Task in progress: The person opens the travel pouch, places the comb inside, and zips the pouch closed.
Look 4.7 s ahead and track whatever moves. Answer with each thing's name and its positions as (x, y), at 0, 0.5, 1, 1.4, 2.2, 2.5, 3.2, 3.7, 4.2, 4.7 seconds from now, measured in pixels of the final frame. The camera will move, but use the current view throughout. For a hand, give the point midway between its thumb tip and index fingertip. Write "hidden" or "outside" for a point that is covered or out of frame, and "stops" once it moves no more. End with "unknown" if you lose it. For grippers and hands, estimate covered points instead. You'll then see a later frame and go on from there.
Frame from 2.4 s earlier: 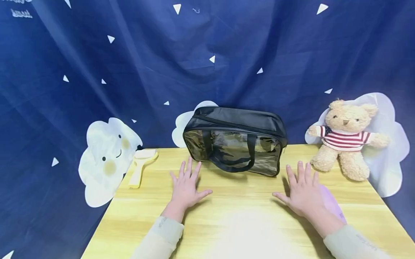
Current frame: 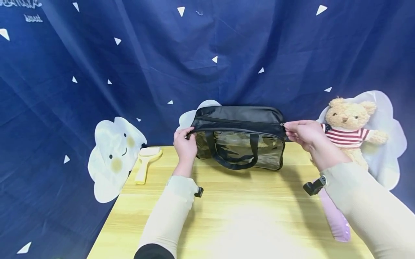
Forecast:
black translucent zip pouch: (239, 137) (241, 138) (243, 139) (244, 139) (246, 139) stops
left hand: (193, 130) (197, 132) (198, 133) (201, 134) (200, 136) (200, 137) (205, 121) (211, 118) (213, 120) (213, 122)
right hand: (284, 125) (270, 119) (255, 115) (242, 113) (211, 117) (201, 120) (217, 121) (266, 111) (323, 146) (336, 199)

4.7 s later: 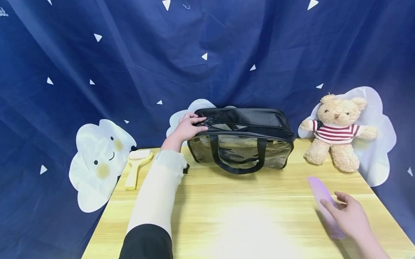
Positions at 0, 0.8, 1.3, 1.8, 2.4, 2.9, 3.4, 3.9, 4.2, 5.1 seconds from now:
purple comb: (326, 204) (328, 203) (328, 204) (322, 203) (322, 197) (333, 170) (309, 127) (261, 110) (244, 107) (236, 125)
right hand: (331, 196) (331, 220) (333, 229) (334, 227) (335, 213) (341, 189) (323, 145) (280, 121) (261, 115) (255, 122)

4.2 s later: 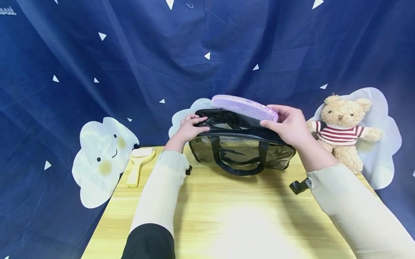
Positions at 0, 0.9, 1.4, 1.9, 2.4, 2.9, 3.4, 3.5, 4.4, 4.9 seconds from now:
purple comb: (245, 107) (237, 125) (242, 159) stops
left hand: (207, 122) (207, 122) (206, 122) (205, 122) (202, 125) (200, 126) (201, 133) (203, 136) (203, 124) (206, 126)
right hand: (263, 116) (257, 122) (255, 118) (223, 118) (204, 131) (205, 130) (204, 122) (204, 122) (209, 122) (212, 121)

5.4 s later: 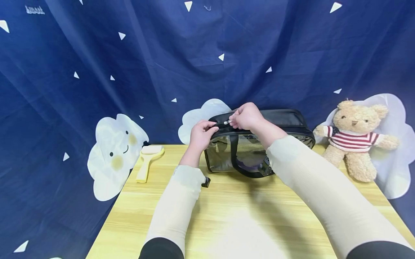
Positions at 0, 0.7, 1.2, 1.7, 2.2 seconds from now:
right hand: (230, 119) (243, 112) (263, 107) (285, 106) unknown

